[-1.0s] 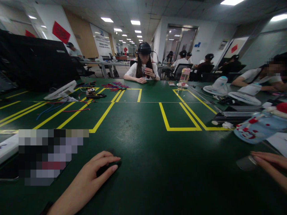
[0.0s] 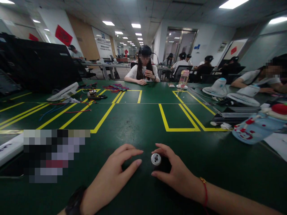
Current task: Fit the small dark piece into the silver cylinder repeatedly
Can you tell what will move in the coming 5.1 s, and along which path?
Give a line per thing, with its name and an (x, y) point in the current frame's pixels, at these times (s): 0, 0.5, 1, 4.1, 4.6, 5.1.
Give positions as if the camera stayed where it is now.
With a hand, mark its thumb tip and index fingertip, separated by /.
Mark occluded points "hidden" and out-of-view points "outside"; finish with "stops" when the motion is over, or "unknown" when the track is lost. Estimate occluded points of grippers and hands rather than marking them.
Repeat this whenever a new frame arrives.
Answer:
silver metal cylinder: (156, 160) (160, 160) (163, 161) (237, 167) (164, 174) (161, 169)
left hand: (141, 160)/(146, 153) (158, 156)/(161, 158) (151, 164)/(155, 161) (126, 154)/(129, 155) (130, 159)/(132, 157) (160, 157)/(163, 158)
right hand: (156, 175)/(156, 145) (158, 171)/(157, 154) (164, 170)/(159, 152) unknown

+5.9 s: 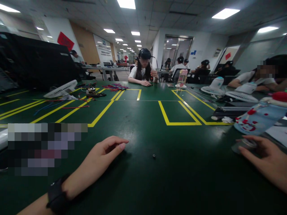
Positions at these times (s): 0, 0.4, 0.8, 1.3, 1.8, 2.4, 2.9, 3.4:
silver metal cylinder: (243, 146) (242, 147) (242, 147) (242, 147) (197, 148) (159, 149) (161, 149) (180, 144)
left hand: (126, 145)/(129, 143) (131, 149)/(133, 147) (127, 144)/(131, 145) (127, 146)/(131, 147) (130, 148)/(133, 149) (157, 148)/(161, 144) (158, 142)/(161, 143) (145, 151)/(149, 145)
right hand: (238, 146)/(243, 136) (161, 158)/(156, 150) unknown

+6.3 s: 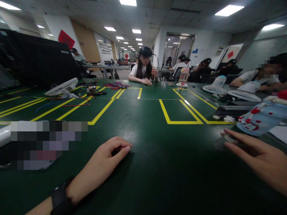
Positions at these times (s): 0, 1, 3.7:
silver metal cylinder: (224, 142) (161, 150) (218, 142)
left hand: (130, 147)/(133, 148) (154, 150)/(157, 148) (131, 151)/(135, 147)
right hand: (219, 146)/(215, 132) (163, 161)/(159, 145) (214, 150)/(209, 133)

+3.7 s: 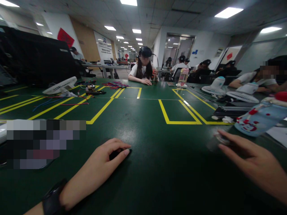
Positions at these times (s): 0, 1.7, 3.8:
silver metal cylinder: (217, 142) (251, 149) (224, 139)
left hand: (129, 151)/(133, 147) (118, 147)/(121, 143) (121, 149)/(123, 147)
right hand: (213, 150)/(208, 133) (248, 149)/(252, 132) (229, 146)/(227, 135)

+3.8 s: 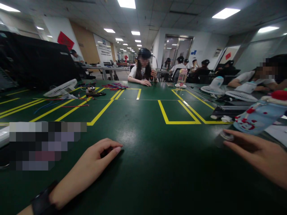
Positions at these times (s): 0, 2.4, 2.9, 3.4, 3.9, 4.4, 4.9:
silver metal cylinder: (223, 139) hidden (244, 148) (234, 141) (158, 148) (159, 149) (175, 144)
small dark piece: hidden hidden hidden hidden (159, 146) (156, 150) (153, 154)
right hand: (228, 145)/(225, 134) (210, 135)/(205, 133) unknown

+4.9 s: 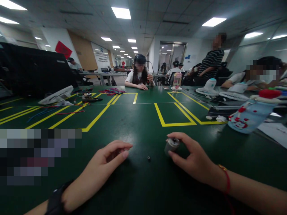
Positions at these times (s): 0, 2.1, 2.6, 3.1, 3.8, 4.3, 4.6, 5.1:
silver metal cylinder: (172, 146) (226, 146) (226, 146) (200, 150) (153, 156) (146, 150) (150, 153) (151, 162)
left hand: (128, 152)/(133, 148) (115, 154)/(118, 153) (115, 154)/(119, 154) (131, 157)/(134, 147) (160, 164)/(161, 147) (153, 154)/(149, 146) (154, 150)/(151, 164) (151, 152)/(158, 170)

